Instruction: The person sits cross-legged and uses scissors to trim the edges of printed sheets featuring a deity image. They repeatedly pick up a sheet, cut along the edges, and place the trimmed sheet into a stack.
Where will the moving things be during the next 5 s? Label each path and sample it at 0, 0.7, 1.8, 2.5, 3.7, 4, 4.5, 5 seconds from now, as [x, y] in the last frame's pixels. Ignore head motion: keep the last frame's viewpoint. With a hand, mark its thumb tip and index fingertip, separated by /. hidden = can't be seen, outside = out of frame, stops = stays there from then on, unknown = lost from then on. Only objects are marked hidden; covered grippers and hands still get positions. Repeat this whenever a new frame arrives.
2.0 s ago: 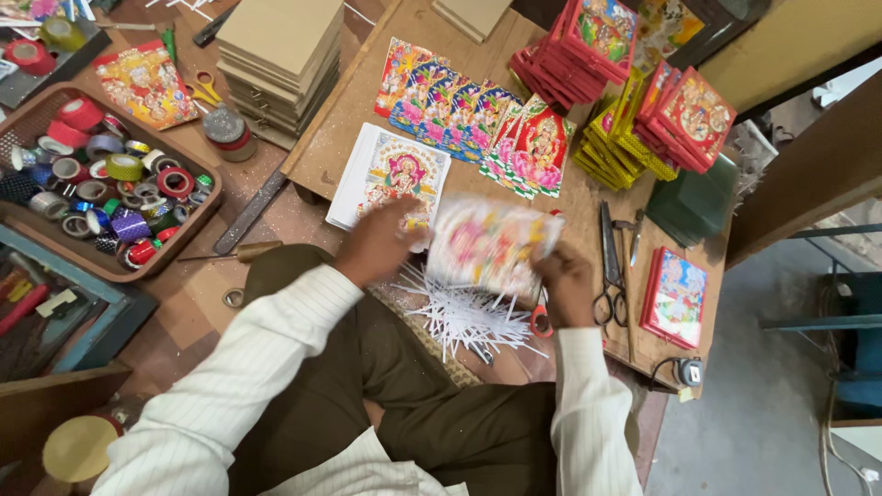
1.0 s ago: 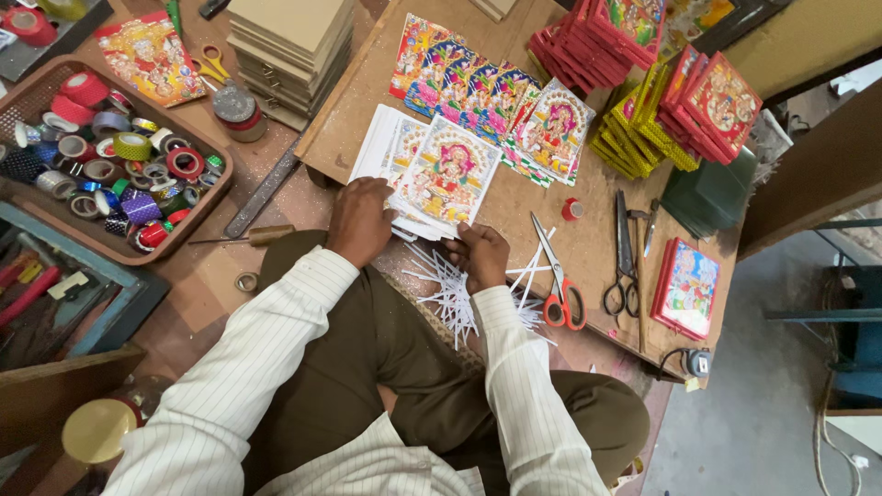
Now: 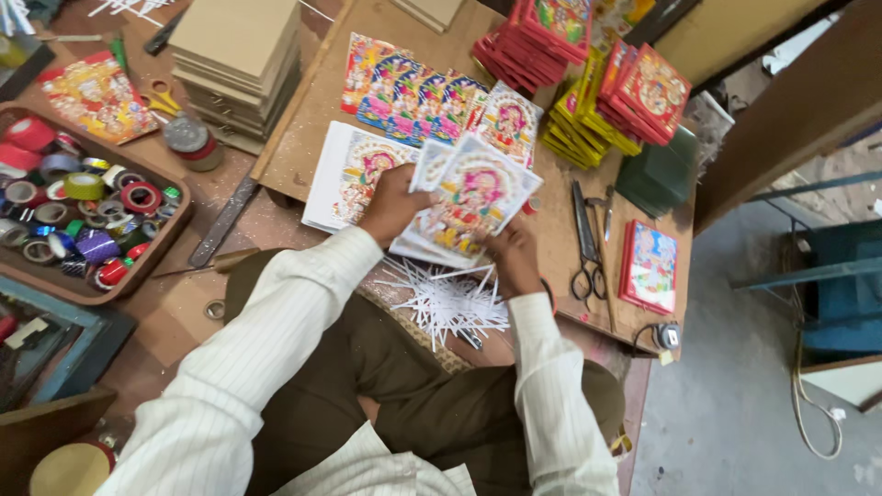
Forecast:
orange-handled scissors: [530, 285] [530, 285] [530, 285] [518, 272] [466, 327] [466, 327] [462, 326] [461, 332]
bunch of printed deity sheets: [473, 200] [478, 217] [474, 230] [418, 197] [428, 199] [430, 201] [429, 202] [436, 206]
left hand: [435, 198]/[439, 183] [463, 219]/[459, 204] [455, 241]/[461, 225] [421, 221]/[424, 218] [436, 217]/[446, 214] [437, 220]/[446, 218] stops
right hand: [480, 237]/[481, 213] [491, 236]/[494, 226] [496, 235]/[492, 222] [515, 291]/[530, 280] [452, 352]/[444, 320] [450, 348]/[444, 319] [441, 347]/[443, 319] [441, 350]/[445, 323]

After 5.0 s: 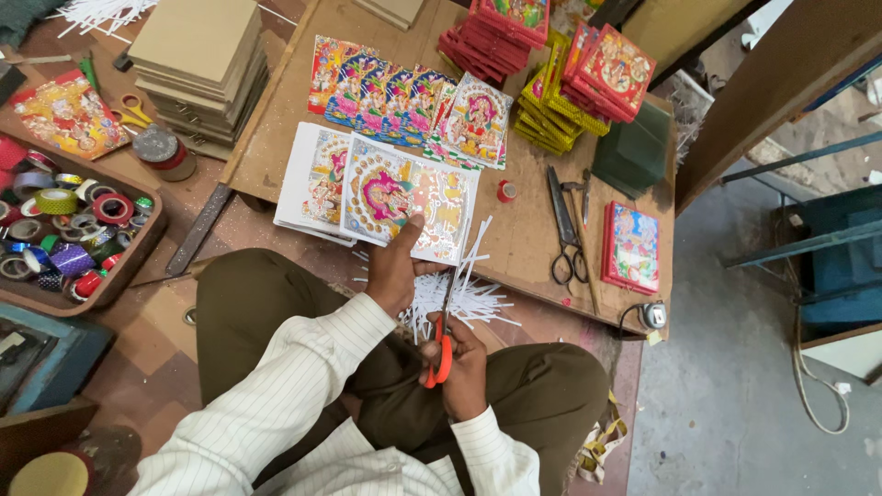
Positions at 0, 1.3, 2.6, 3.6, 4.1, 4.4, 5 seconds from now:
orange-handled scissors: [442, 324] [452, 315] [513, 270] [451, 336] [450, 331] stops
bunch of printed deity sheets: [409, 200] [423, 222] [430, 245] [411, 195] [416, 203] [416, 204] [432, 219]
left hand: [417, 219]/[429, 216] [428, 242]/[437, 236] [419, 259]/[428, 249] [394, 212]/[401, 211] [399, 219]/[406, 219] [400, 220]/[407, 218] [412, 233]/[415, 231]
right hand: [425, 344]/[430, 318] [433, 333]/[439, 310] [483, 288]/[500, 263] [434, 371]/[436, 339] [428, 360]/[436, 335] [426, 356]/[435, 336] [430, 353]/[441, 330]

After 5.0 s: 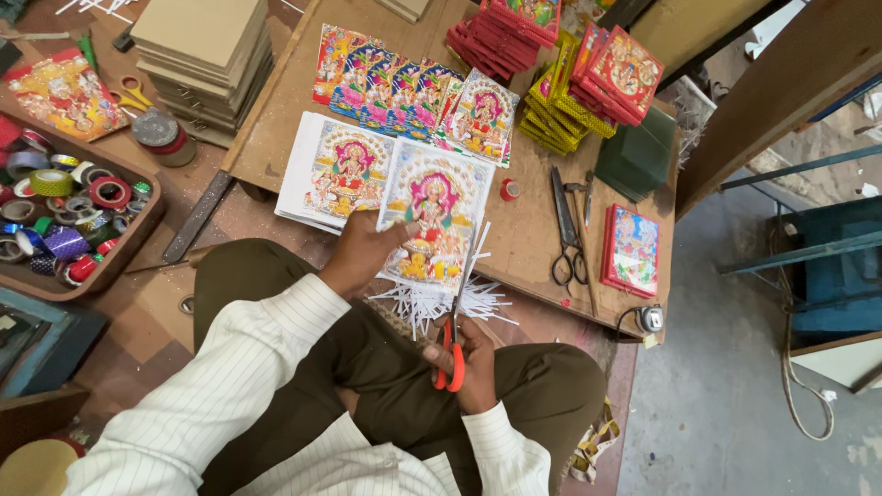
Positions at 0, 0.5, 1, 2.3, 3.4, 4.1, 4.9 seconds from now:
orange-handled scissors: [453, 325] [456, 325] [454, 325] [458, 317] [531, 257] [467, 291] [444, 312]
bunch of printed deity sheets: [434, 215] [437, 221] [439, 228] [439, 240] [440, 240] [398, 188] [405, 192]
left hand: [413, 228]/[416, 226] [418, 233]/[422, 227] [418, 238]/[423, 234] [419, 251]/[426, 247] [372, 198]/[398, 201] [401, 215]/[421, 208] [407, 214]/[431, 212]
right hand: [427, 350]/[438, 326] [429, 339]/[442, 320] [431, 336]/[440, 316] [438, 307]/[444, 292] [497, 271]/[515, 249] [442, 317]/[450, 291] [420, 337]/[427, 312]

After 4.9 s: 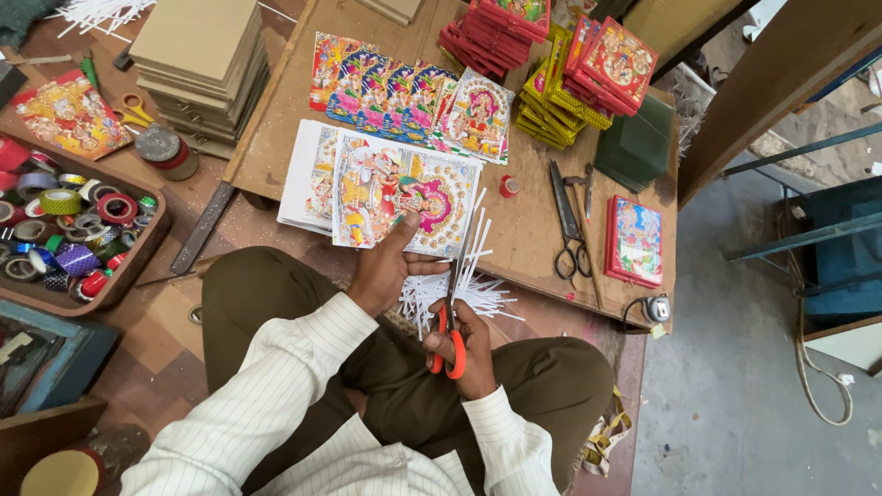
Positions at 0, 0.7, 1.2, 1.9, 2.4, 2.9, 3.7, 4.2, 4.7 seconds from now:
orange-handled scissors: [449, 311] [450, 313] [446, 317] [454, 307] [457, 311] [453, 313] [500, 278] [460, 323] [453, 330]
bunch of printed deity sheets: [405, 194] [409, 195] [410, 196] [419, 211] [423, 221] [422, 225] [424, 236] [408, 204] [413, 209]
left hand: [408, 215]/[432, 213] [413, 216]/[431, 212] [413, 218]/[432, 213] [422, 234]/[437, 228] [424, 243]/[438, 235] [424, 245]/[442, 243] [406, 239]/[419, 232] [391, 208]/[399, 204] [399, 207]/[373, 234]
right hand: [426, 337]/[433, 312] [420, 333]/[434, 315] [417, 333]/[431, 316] [423, 315]/[438, 303] [434, 310]/[445, 290] [428, 311]/[439, 292] [467, 282]/[487, 268] [440, 353]/[443, 322] [426, 358]/[437, 332]

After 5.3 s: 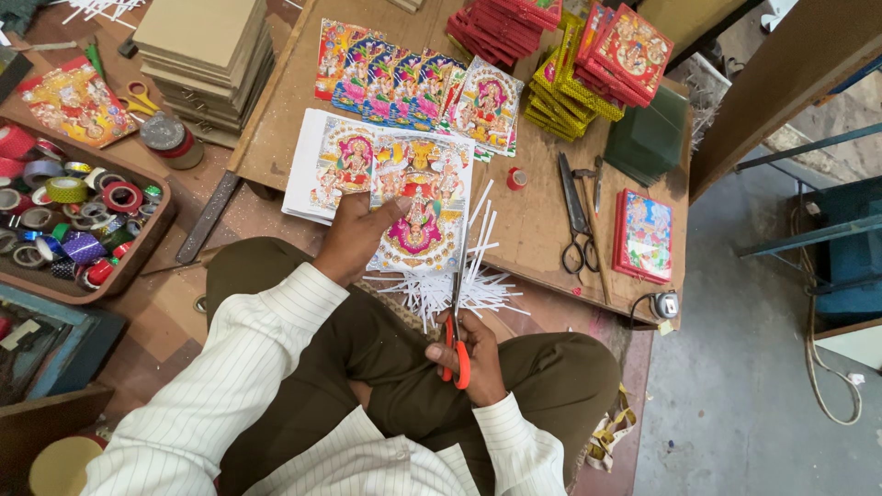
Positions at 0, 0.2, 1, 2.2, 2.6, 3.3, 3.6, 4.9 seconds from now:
orange-handled scissors: [456, 322] [457, 322] [461, 317] [461, 323] [459, 327] [491, 287] [526, 241] [526, 260]
bunch of printed deity sheets: [419, 203] [419, 202] [432, 218] [435, 238] [436, 238] [413, 243] [414, 244] [484, 105]
left hand: [405, 202]/[408, 207] [405, 202]/[408, 209] [418, 216]/[406, 229] [424, 236]/[430, 235] [424, 237]/[429, 241] [404, 240]/[410, 226] [403, 242]/[410, 228] [355, 241]/[360, 207]
right hand: [429, 349]/[440, 324] [428, 348]/[440, 324] [433, 338]/[445, 316] [437, 313]/[445, 292] [432, 310]/[442, 291] [464, 296]/[483, 284] [523, 256]/[533, 237] [406, 216]/[414, 207]

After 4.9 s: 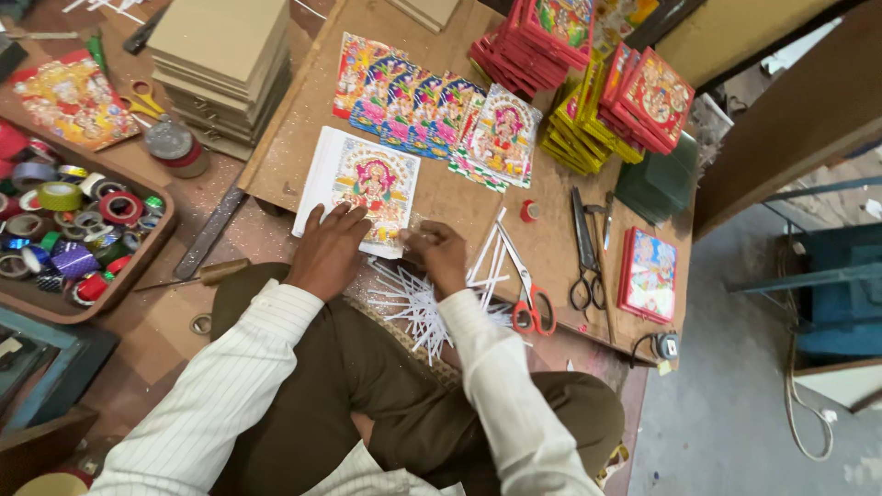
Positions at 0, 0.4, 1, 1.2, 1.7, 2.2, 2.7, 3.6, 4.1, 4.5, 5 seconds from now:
bunch of printed deity sheets: [373, 193] [394, 197] [420, 202] [419, 202] [444, 213] [482, 219] [458, 239] [453, 277] [377, 205] [371, 195] [377, 208]
left hand: [358, 259]/[366, 226] [371, 246]/[366, 216] [374, 235]/[372, 232] [371, 227]/[370, 218] [399, 216]/[408, 216] [434, 229]/[433, 213] [440, 228]/[438, 213] [437, 292]/[442, 272] [379, 220]/[384, 222] [382, 215]/[390, 212] [389, 220]/[396, 213]
right hand: [411, 236]/[419, 225] [416, 242]/[422, 239] [445, 241]/[445, 240] [446, 237]/[445, 237] [468, 258]/[464, 255] [492, 238]/[498, 226] [469, 243]/[474, 227] [475, 277]/[476, 262] [510, 276]/[521, 268] [482, 267]/[490, 256] [520, 308]/[531, 298]

